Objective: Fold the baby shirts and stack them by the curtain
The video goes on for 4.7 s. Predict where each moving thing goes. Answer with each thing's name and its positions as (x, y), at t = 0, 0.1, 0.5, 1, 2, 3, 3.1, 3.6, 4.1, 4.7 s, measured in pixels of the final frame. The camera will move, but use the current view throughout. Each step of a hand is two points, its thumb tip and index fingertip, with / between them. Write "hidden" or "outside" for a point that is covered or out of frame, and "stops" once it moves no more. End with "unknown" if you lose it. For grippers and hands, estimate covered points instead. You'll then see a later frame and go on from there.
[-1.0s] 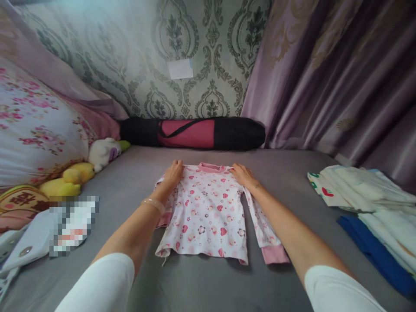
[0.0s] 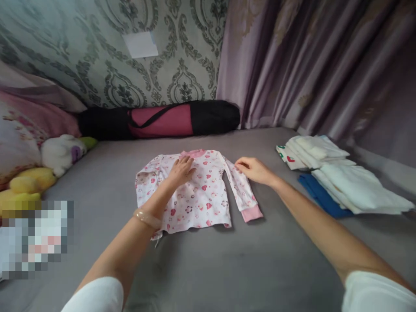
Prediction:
left hand: (194, 170)/(195, 161) (202, 175)/(205, 169) (217, 176)/(218, 178) (221, 156)/(224, 157) (232, 150)/(232, 153) (235, 157)/(238, 157) (238, 163)/(240, 164) (238, 169)/(243, 165) (217, 153)/(219, 150) (228, 161)/(227, 157)
right hand: (234, 167)/(232, 170) (244, 186)/(244, 190) (254, 212)/(252, 216) (294, 165)/(294, 165) (286, 159)/(285, 160) (263, 154)/(257, 155) (254, 153)/(249, 154) (240, 156)/(237, 155) (241, 153)/(238, 153) (235, 160)/(232, 157)

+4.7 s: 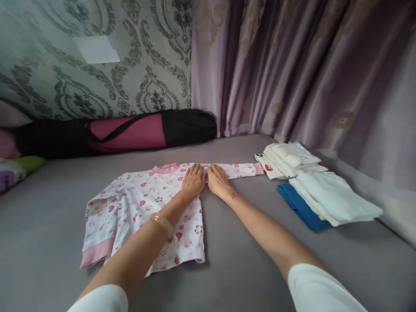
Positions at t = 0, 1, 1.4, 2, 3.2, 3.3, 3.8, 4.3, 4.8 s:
pink patterned baby shirt: (164, 208) (164, 208) (164, 208) (166, 209) (160, 215) (162, 212) (159, 215) (163, 213) (168, 211)
left hand: (205, 174)/(205, 169) (171, 188)/(174, 183) (94, 263)/(94, 269) (100, 289)/(108, 267) (71, 284)/(90, 283) (104, 256)/(123, 254) (201, 184)/(207, 180) (201, 185)/(205, 177) (98, 209)/(93, 210)
right hand: (213, 173)/(210, 169) (235, 172)/(235, 164) (205, 225)/(207, 224) (207, 249)/(198, 234) (204, 243)/(212, 253) (201, 246)/(210, 255) (200, 246)/(199, 243) (206, 252)/(202, 247) (202, 254)/(201, 242)

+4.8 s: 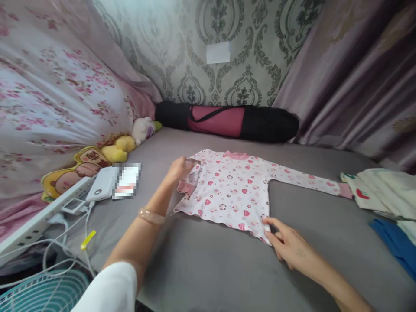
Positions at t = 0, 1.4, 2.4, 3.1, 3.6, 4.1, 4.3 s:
left hand: (196, 165)/(191, 164) (177, 154)/(166, 153) (165, 143)/(162, 143) (160, 144)/(156, 144) (159, 147)/(153, 145) (162, 146)/(158, 144) (172, 155)/(171, 154)
right hand: (267, 232)/(261, 224) (228, 184)/(226, 188) (209, 152)/(208, 152) (199, 157)/(200, 153) (198, 158)/(199, 153) (198, 157)/(199, 152) (205, 152)/(204, 148)

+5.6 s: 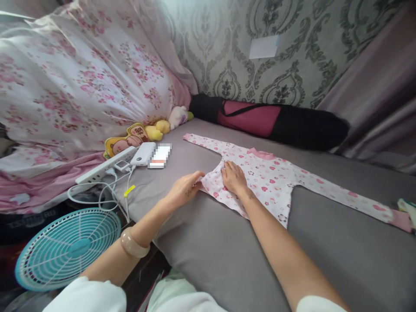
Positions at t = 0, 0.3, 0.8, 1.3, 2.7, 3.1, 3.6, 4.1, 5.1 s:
left hand: (199, 184)/(205, 178) (193, 187)/(200, 187) unknown
right hand: (224, 170)/(224, 163) (222, 170)/(225, 162) (222, 171)/(225, 162) (223, 170)/(227, 162) (282, 207)/(288, 218) (289, 210)/(297, 225) (284, 225)/(294, 238) (285, 229)/(294, 238) (249, 191)/(253, 179)

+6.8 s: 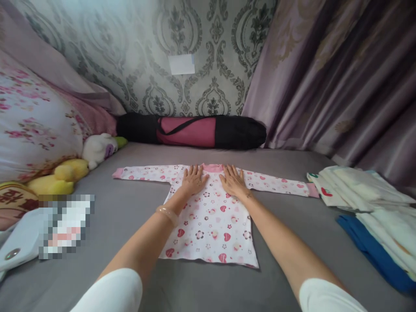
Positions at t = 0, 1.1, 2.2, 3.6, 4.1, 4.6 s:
left hand: (208, 174)/(201, 165) (207, 213)/(208, 195) (190, 197)/(186, 180) unknown
right hand: (221, 174)/(224, 165) (214, 210)/(209, 194) (236, 188)/(236, 174) (290, 185)/(298, 182) (294, 187)/(300, 184) (302, 190)/(302, 187)

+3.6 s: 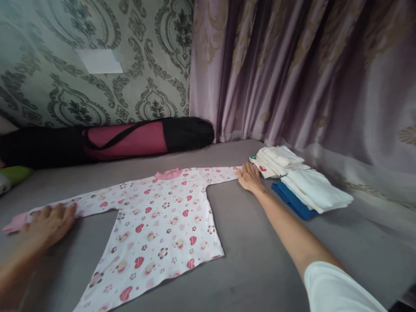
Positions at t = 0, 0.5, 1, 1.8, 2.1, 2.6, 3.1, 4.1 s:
pink patterned baby shirt: (164, 221) (164, 221) (169, 222) (181, 216) (176, 216) (161, 218) (159, 222) (159, 224)
right hand: (240, 171)/(245, 166) (243, 171)/(246, 167) (248, 172)/(248, 170) (219, 210)/(225, 220) (209, 237)/(215, 236) (211, 239)/(207, 239) (212, 249)/(201, 252) (204, 258)/(193, 253)

